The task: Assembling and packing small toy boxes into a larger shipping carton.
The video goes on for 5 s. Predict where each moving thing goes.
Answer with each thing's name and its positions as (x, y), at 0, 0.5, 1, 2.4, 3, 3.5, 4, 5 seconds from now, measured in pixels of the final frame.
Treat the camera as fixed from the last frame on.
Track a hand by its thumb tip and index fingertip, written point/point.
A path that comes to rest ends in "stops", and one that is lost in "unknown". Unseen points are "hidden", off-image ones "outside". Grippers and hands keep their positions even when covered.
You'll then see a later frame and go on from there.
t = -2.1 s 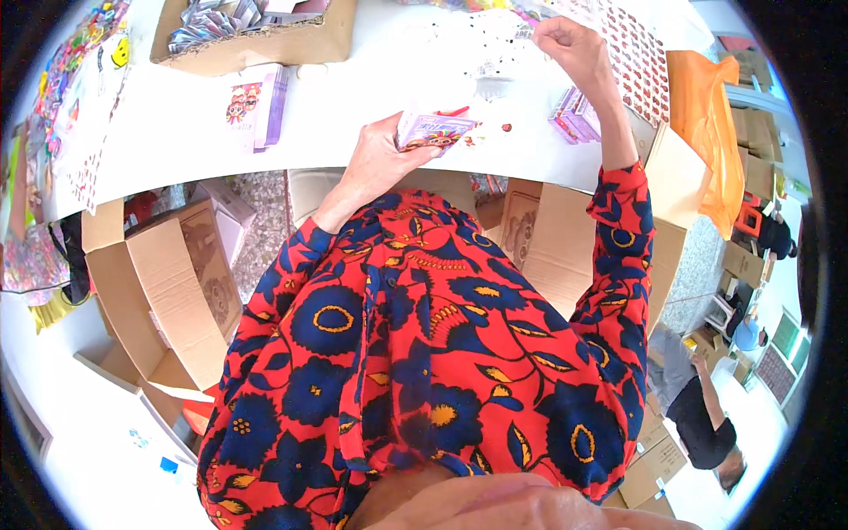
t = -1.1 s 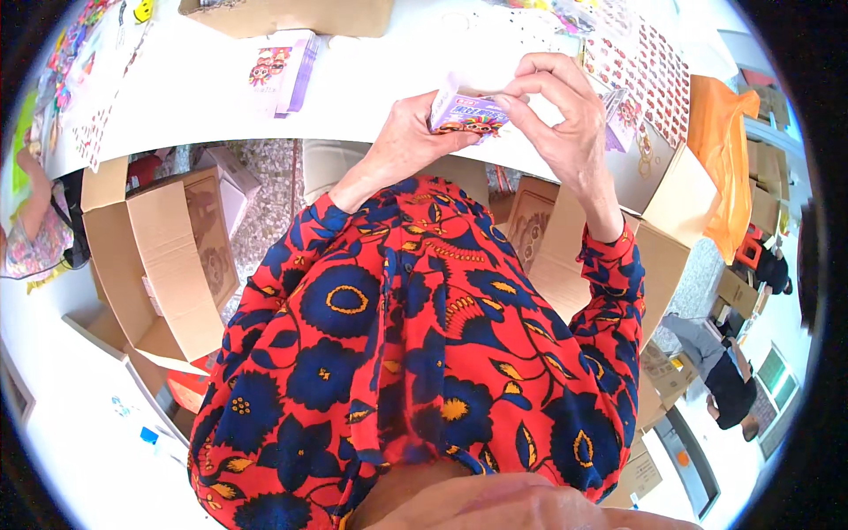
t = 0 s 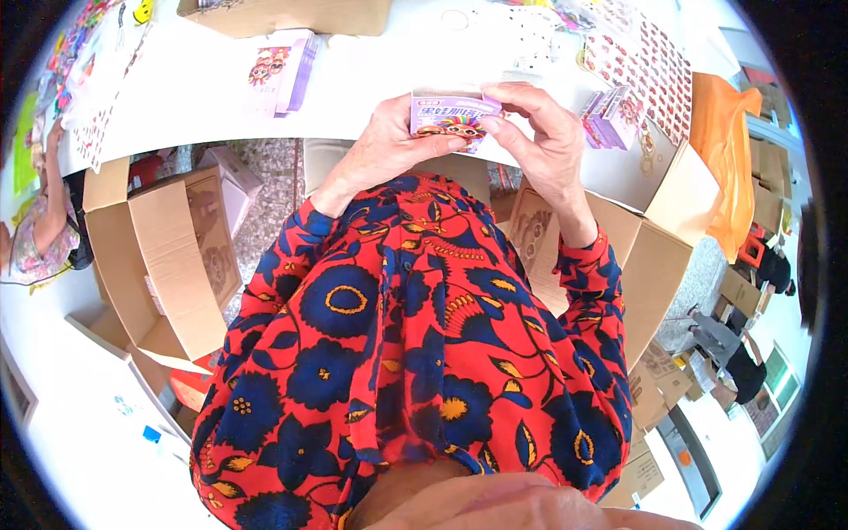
purple toy box: (450, 119) (462, 111) (457, 128) (434, 178) (426, 193) (423, 195) (419, 193) (434, 124)
left hand: (459, 144)/(466, 112) (453, 137)/(432, 67) (439, 136)/(435, 87) (422, 182)/(420, 120) (414, 189)/(417, 139) (412, 191)/(415, 143) (402, 189)/(400, 149) (425, 162)/(423, 81)
right hand: (487, 123)/(488, 88) (501, 116)/(503, 89) (488, 129)/(490, 89) (460, 153)/(445, 140) (450, 164)/(443, 155) (449, 163)/(438, 155) (449, 181)/(434, 158) (464, 107)/(440, 101)

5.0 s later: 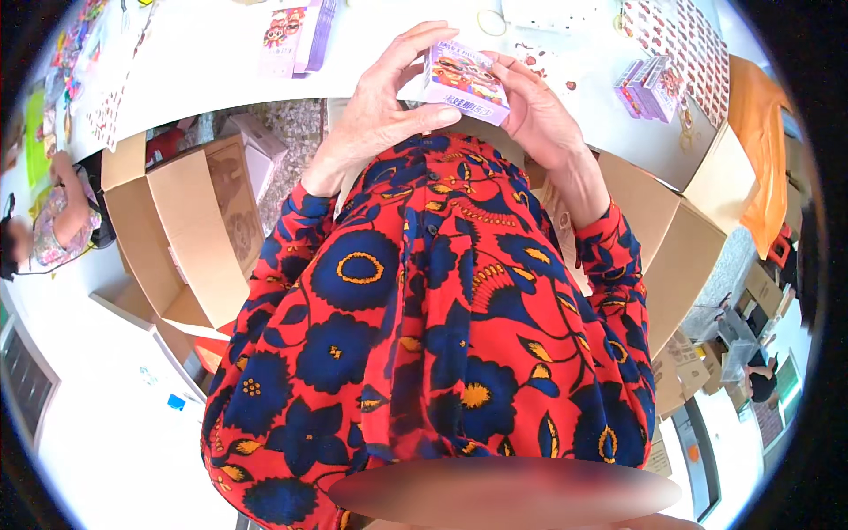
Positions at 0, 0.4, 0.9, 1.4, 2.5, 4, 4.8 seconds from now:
purple toy box: (466, 81) (471, 79) (623, 114) (686, 83) hidden hidden hidden
stack of purple toy boxes: (651, 89) (651, 89) (651, 89) (649, 94) (639, 86) (695, 285) (663, 140)
left hand: (458, 120)/(452, 34) (465, 94)/(463, 39) (574, 71)/(574, 65) (686, 100)/(678, 59) (671, 60)/(668, 95) (667, 337)/(726, 246) (645, 199)/(702, 108)
right hand: (498, 65)/(472, 58) (505, 122)/(516, 63) (639, 141)/(639, 117) (691, 114)/(693, 102) (668, 86)/(644, 69) (680, 336)/(738, 317) (637, 169)/(715, 166)

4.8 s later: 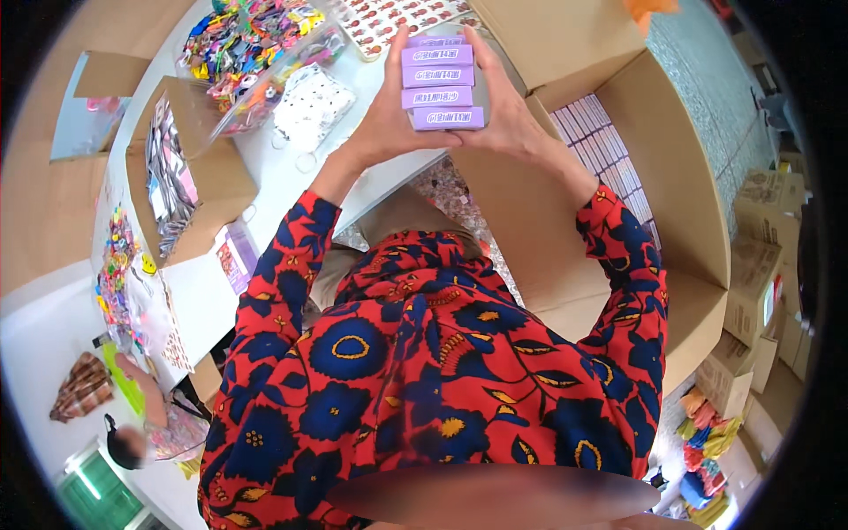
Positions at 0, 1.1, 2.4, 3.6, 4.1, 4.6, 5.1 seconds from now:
stack of purple toy boxes: (441, 83) (493, 52) (595, 204) (631, 244) (631, 245) (635, 242) (636, 241)
left hand: (463, 146)/(402, 30) (498, 116)/outside (546, 190)/(574, 137) (539, 187)/(561, 159) unknown
right hand: (447, 132)/(471, 34) (500, 108)/outside (580, 220)/(599, 175) (625, 251)/(647, 221) (625, 255)/(645, 222) (622, 251)/(640, 218) (618, 239)/(639, 211)

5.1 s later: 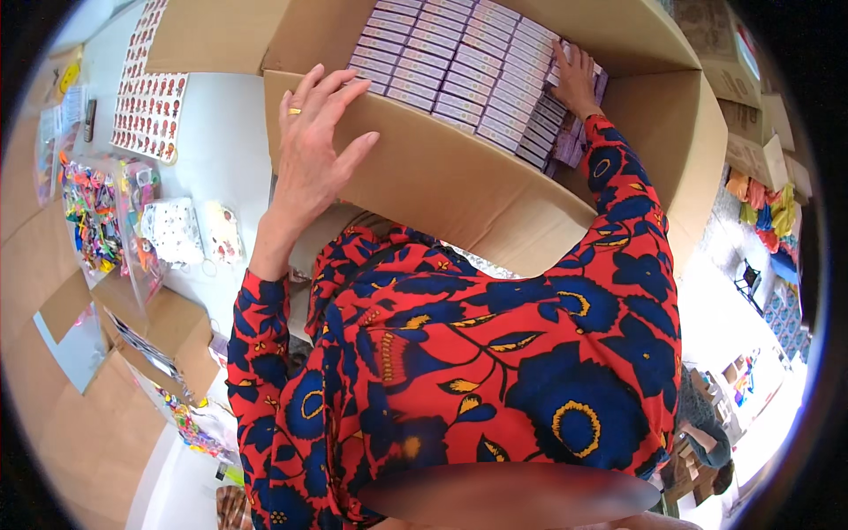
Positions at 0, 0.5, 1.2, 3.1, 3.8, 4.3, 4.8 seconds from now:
right hand: (553, 81)/(551, 40) (559, 82)/(566, 45) (590, 66)/(587, 55) (574, 101)/(579, 112) (277, 183)/(283, 163) (258, 304)/(258, 304) (267, 320)/(267, 322)

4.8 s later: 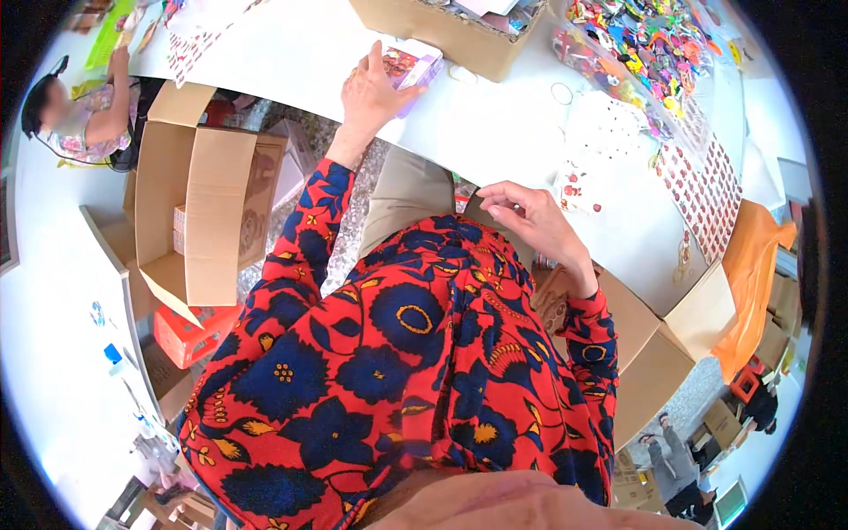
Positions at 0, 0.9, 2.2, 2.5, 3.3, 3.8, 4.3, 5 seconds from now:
purple toy box: (403, 69) (532, 97) (530, 175) (533, 173) (527, 194) (531, 199) (525, 211) (523, 200)
left hand: (418, 91)/(372, 44) (518, 118)/(504, 73) (526, 173)/(524, 141) (542, 179)/(521, 111) (541, 206)/(548, 185) (537, 220)/(546, 191) (538, 226)/(543, 201) (538, 196)/(545, 185)
right hand: (494, 209)/(481, 195) (516, 120)/(540, 96) (552, 170)/(575, 124) (554, 166)/(572, 123) (555, 184)/(556, 161) (553, 194)/(546, 167) (559, 188)/(551, 173) (561, 197)/(555, 166)

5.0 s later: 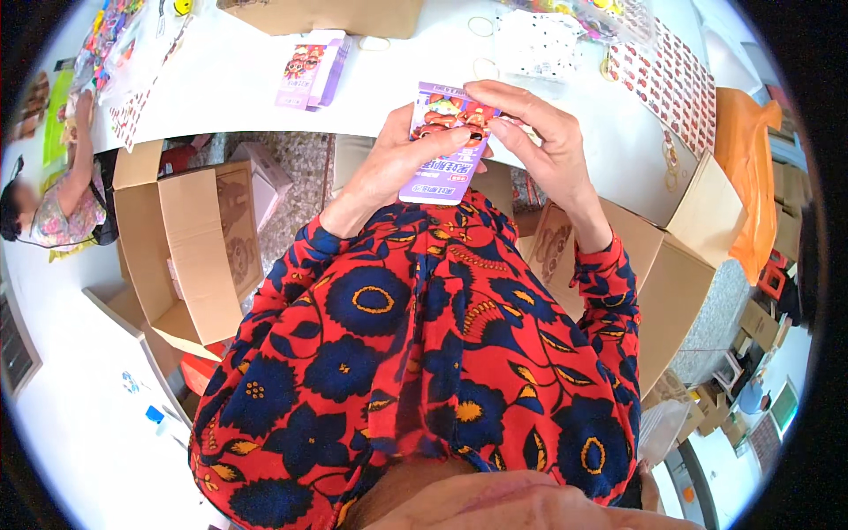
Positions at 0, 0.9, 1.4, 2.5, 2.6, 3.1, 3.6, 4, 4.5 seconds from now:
purple toy box: (447, 143) (464, 154) (375, 90) (414, 81) (425, 85) (431, 85) (426, 75) (434, 86) (440, 91)
cartoon picture card: hidden hidden outside outside (432, 3) (458, 15) (425, 56) (435, 69) (441, 75)
left hand: (465, 134)/(475, 121) (446, 154)/(452, 120) (380, 114)/(374, 87) (413, 101)/(414, 77) (422, 106)/(422, 85) (431, 107)/(432, 81) (428, 100)/(428, 77) (435, 111)/(436, 92) (436, 116)/(439, 92)
right hand: (493, 127)/(473, 97) (473, 127)/(457, 137) outside outside (468, 1)/outside (496, 19)/outside (462, 42)/(445, 23) outside outside

